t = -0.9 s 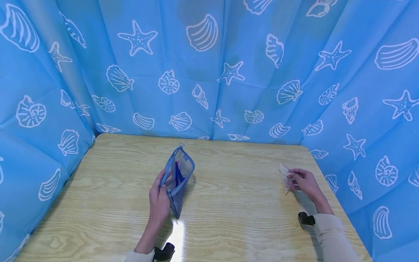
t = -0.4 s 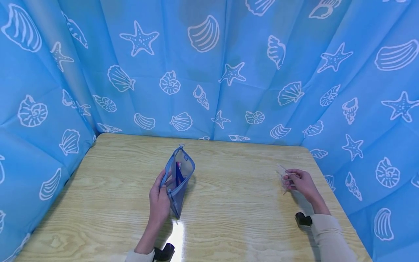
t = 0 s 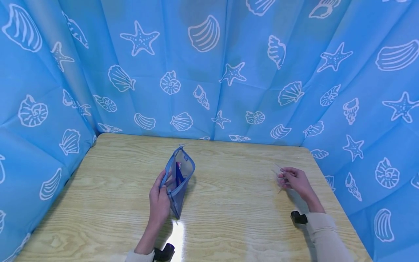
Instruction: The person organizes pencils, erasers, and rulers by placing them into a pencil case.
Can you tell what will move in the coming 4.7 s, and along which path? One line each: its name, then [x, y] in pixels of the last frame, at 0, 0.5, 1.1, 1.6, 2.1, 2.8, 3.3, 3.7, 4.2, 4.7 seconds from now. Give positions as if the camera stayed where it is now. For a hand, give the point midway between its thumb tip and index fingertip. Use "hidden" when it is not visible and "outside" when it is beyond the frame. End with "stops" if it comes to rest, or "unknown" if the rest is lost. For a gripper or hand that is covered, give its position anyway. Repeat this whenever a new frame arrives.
blue mesh pencil case: [179, 179] [179, 179] [180, 179] [179, 179] [179, 179] [179, 179] [178, 180] [177, 181] [180, 180] [189, 175]
clear plastic triangle ruler: [279, 178] [269, 174] [251, 171] [224, 170] [204, 160] [186, 163] [183, 165] hidden hidden hidden
left hand: [170, 175] [170, 175] [171, 175] [171, 175] [171, 175] [171, 175] [171, 174] [171, 175] [172, 175] [190, 172]
right hand: [283, 169] [272, 166] [257, 165] [230, 164] [211, 154] [193, 154] [189, 157] [186, 162] [205, 162] [235, 172]

